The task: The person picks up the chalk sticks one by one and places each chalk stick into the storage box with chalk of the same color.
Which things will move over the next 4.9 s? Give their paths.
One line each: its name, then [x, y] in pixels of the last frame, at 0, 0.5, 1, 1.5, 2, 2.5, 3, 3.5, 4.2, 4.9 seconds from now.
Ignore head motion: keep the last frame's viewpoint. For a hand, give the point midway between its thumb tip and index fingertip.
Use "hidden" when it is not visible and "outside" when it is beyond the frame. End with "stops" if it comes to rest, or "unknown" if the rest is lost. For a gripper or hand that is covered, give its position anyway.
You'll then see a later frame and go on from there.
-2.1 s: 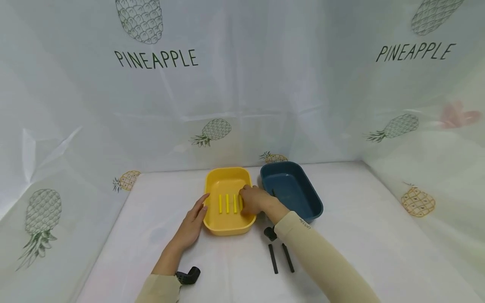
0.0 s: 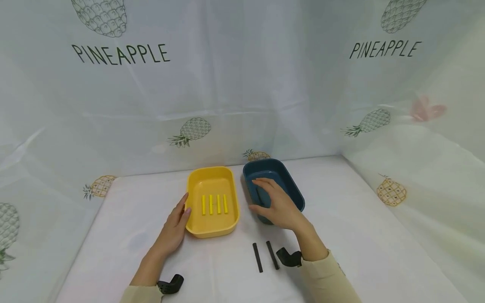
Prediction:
black chalk stick: [258, 258] [258, 258] [258, 258] [258, 258] [258, 258] [258, 258] [258, 256] [257, 253] [264, 240] [265, 195]
left hand: [187, 203] [189, 203] [211, 212] [250, 233] [265, 254] [261, 258] [260, 261] [260, 258] [268, 244] [269, 199]
right hand: [252, 196] [261, 192] [275, 183] [296, 180] [297, 186] [297, 191] [297, 195] [296, 200] [294, 200] [296, 193]

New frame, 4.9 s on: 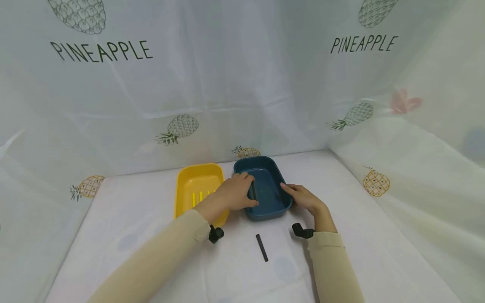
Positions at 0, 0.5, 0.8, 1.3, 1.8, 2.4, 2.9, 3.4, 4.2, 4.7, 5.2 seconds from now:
left hand: [258, 193] [259, 188] [260, 189] [260, 188] [261, 189] [261, 190] [261, 190] [260, 190] [265, 193] [268, 205] [268, 229]

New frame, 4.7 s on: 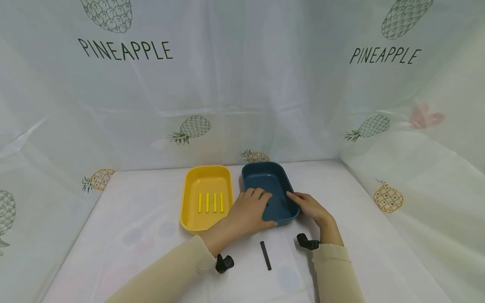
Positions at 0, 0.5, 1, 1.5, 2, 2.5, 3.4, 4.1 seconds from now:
black chalk stick: [265, 256] [265, 256] [265, 256] [266, 256] [267, 256] [273, 246] [275, 222] [270, 206]
left hand: [276, 211] [275, 236] [266, 258] [267, 263] [268, 262] [274, 254] [278, 225] [273, 207]

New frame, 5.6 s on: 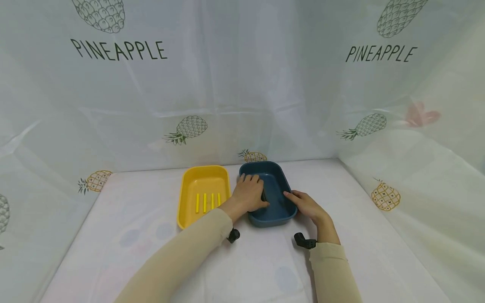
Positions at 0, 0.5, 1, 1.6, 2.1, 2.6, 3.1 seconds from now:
left hand: [267, 195] [269, 194] [272, 194] [272, 195] [273, 195] [274, 191] [264, 182]

